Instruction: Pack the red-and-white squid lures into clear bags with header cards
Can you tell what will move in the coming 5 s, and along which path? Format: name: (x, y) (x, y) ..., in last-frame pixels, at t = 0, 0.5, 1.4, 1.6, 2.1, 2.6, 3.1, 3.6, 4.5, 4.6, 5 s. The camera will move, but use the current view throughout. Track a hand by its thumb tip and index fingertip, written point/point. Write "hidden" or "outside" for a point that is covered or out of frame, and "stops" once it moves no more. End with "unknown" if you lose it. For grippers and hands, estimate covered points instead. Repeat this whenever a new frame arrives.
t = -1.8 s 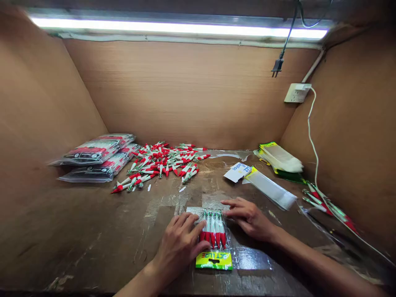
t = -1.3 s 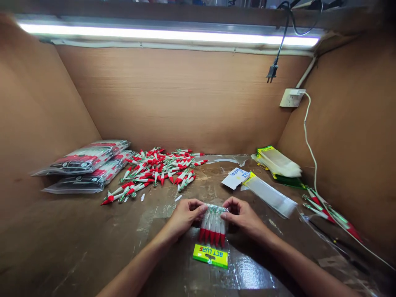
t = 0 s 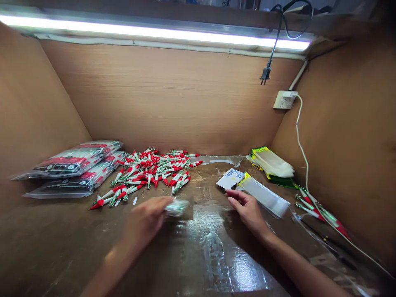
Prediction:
filled lure bag with yellow header: (172, 210) (138, 218) (39, 242) stops
white cardboard sleeve with blue lettering: (231, 179) (222, 180) (180, 218) (179, 218) (187, 216) (193, 215) (191, 217) (190, 211) (189, 219) stops
red-and-white squid lure: hidden hidden hidden (181, 167) (205, 189) (209, 187) (208, 183) (199, 211) (193, 225) stops
red-and-white squid lure: hidden hidden hidden hidden hidden hidden hidden hidden hidden (177, 180) (204, 172)
right hand: (230, 198)/(225, 190) (225, 205)/(223, 183) (182, 179)/(179, 180) (183, 170)/(182, 169) (208, 192)/(202, 185) (212, 197)/(208, 190) (213, 192)/(209, 189) (207, 210)/(206, 210) (183, 183)/(181, 184) (181, 181)/(182, 181) (208, 173)/(203, 176)

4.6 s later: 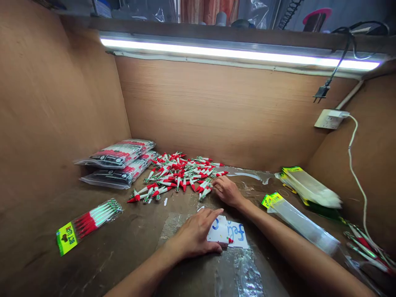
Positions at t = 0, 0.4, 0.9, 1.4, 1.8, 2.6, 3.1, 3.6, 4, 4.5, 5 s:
red-and-white squid lure: (212, 186) (246, 184) (248, 199) (246, 218) (233, 233) (231, 233) (231, 233) (232, 234) (232, 234) (233, 232) (234, 232)
red-and-white squid lure: hidden hidden hidden hidden hidden hidden (226, 178) (217, 201) (232, 188) (249, 200) (247, 212)
red-and-white squid lure: hidden hidden hidden hidden hidden hidden (221, 177) (210, 197) (196, 194) (196, 198) (196, 198)
left hand: (222, 255)/(225, 212) (222, 252)/(226, 211) (221, 246)/(225, 209) (220, 244)/(222, 206) (222, 246)/(224, 205) (221, 256)/(224, 208) (222, 246)/(221, 205) (214, 205)/(216, 205) (204, 197)/(201, 208) (213, 245)/(215, 211) (215, 243)/(216, 213)
right hand: (214, 188)/(213, 188) (248, 185)/(241, 187) (250, 205)/(247, 194) (249, 216)/(245, 214) (231, 231)/(228, 233) (209, 190)/(208, 192) (225, 178)/(226, 181) (215, 199)/(216, 200) (233, 188)/(228, 186) (253, 209)/(251, 208) (255, 215)/(251, 212)

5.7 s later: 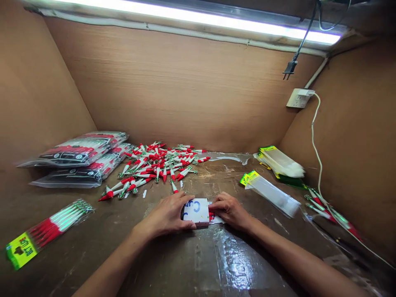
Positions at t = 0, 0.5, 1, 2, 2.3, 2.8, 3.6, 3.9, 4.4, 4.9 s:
red-and-white squid lure: (174, 187) (171, 189) (203, 172) (222, 175) (223, 187) (222, 184) (224, 196) (224, 189) (224, 193) (211, 205)
left hand: (194, 227)/(195, 199) (159, 172)/(158, 169) (171, 182)/(168, 169) (195, 209)/(200, 193) (195, 226)/(201, 197) (194, 226)/(202, 200) (194, 229)/(199, 198) stops
right hand: (214, 211)/(207, 212) (173, 196)/(180, 194) (206, 174)/(202, 176) (227, 180)/(223, 185) (231, 186)/(230, 190) (230, 181)/(228, 191) (230, 192)/(232, 199) (231, 185)/(231, 194) (232, 188)/(232, 195) (212, 205)/(208, 204)

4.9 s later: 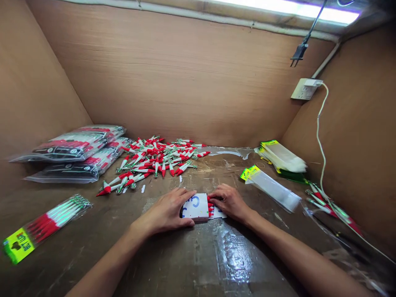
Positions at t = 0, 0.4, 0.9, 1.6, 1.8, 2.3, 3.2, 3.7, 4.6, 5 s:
red-and-white squid lure: hidden hidden hidden (226, 174) (224, 190) (209, 230) (208, 235) (210, 233) (229, 188) (228, 184)
red-and-white squid lure: hidden hidden hidden (228, 168) (222, 183) (205, 222) (204, 228) (205, 226) (165, 177) (165, 177)
left hand: (194, 223)/(198, 193) (194, 226)/(199, 193) (195, 227)/(197, 192) (195, 223)/(197, 189) (196, 196)/(199, 188) (208, 219)/(204, 224) (210, 220)/(206, 227) (210, 221)/(204, 226) (192, 205)/(192, 181) (196, 222)/(199, 193)
right hand: (211, 200)/(208, 199) (213, 197)/(206, 197) (178, 175)/(176, 175) (235, 172)/(234, 168) (234, 186)/(232, 182) (216, 223)/(212, 217) (217, 224)/(214, 219) (218, 221)/(215, 218) (237, 184)/(237, 182) (238, 181)/(236, 181)

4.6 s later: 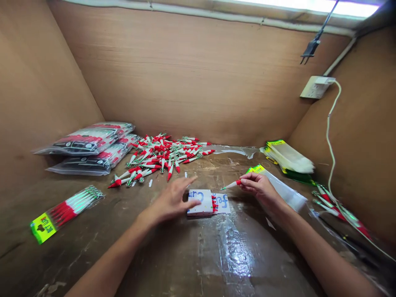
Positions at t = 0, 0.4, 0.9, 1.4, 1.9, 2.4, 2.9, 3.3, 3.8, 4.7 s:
white cardboard sleeve with blue lettering: (207, 203) (208, 203) (208, 202) (210, 202) (215, 203) (215, 201) (215, 199) (213, 201) (213, 201) (210, 204)
red-and-white squid lure: (233, 185) (232, 181) (227, 190) (218, 193) (219, 194) (219, 193) hidden hidden hidden hidden
clear bag with yellow header: (278, 187) (278, 187) (278, 187) (278, 187) (278, 187) (278, 187) (274, 180) (209, 196) (208, 187) (187, 173)
left hand: (197, 200)/(197, 177) (200, 216)/(204, 189) (200, 215)/(204, 189) (201, 215)/(206, 190) (206, 217)/(212, 195) (207, 214)/(214, 192) (208, 208)/(211, 181) (206, 194)/(207, 193) (202, 187)/(200, 192) (182, 170)/(181, 173)
right hand: (241, 181)/(241, 179) (242, 178)/(240, 179) (236, 184)/(236, 187) (223, 194)/(222, 193) (222, 194)/(222, 193) (223, 193)/(219, 191) (267, 178)/(266, 181) (226, 201)/(221, 188) (232, 188)/(228, 185) (199, 226)/(198, 188)

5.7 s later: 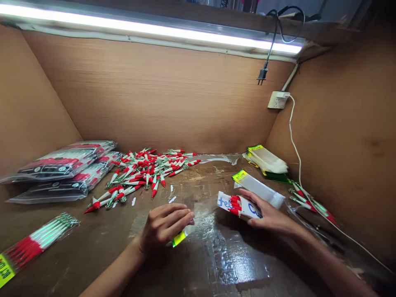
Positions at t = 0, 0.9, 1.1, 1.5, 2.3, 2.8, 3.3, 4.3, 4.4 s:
white cardboard sleeve with blue lettering: (239, 206) (238, 219) (233, 217) (228, 222) (223, 224) (226, 223) (222, 223) (220, 227) (220, 227)
clear bag with yellow header: (192, 226) (204, 224) (201, 218) (197, 226) (196, 225) (190, 226) (191, 224) (185, 224) (185, 225)
left hand: (186, 223)/(196, 218) (196, 228)/(207, 219) (191, 236)/(197, 197) (204, 213)/(209, 200) (214, 208)/(215, 213) (209, 222)/(222, 219) (206, 215)/(216, 215) (219, 222)/(219, 221) (220, 222)/(219, 220)
right hand: (251, 222)/(240, 191) (255, 235)/(236, 200) (249, 234)/(233, 198) (245, 237)/(227, 201) (238, 243)/(222, 204) (236, 241)/(222, 202) (236, 240)/(223, 200) (226, 244)/(220, 204) (225, 244)/(218, 206)

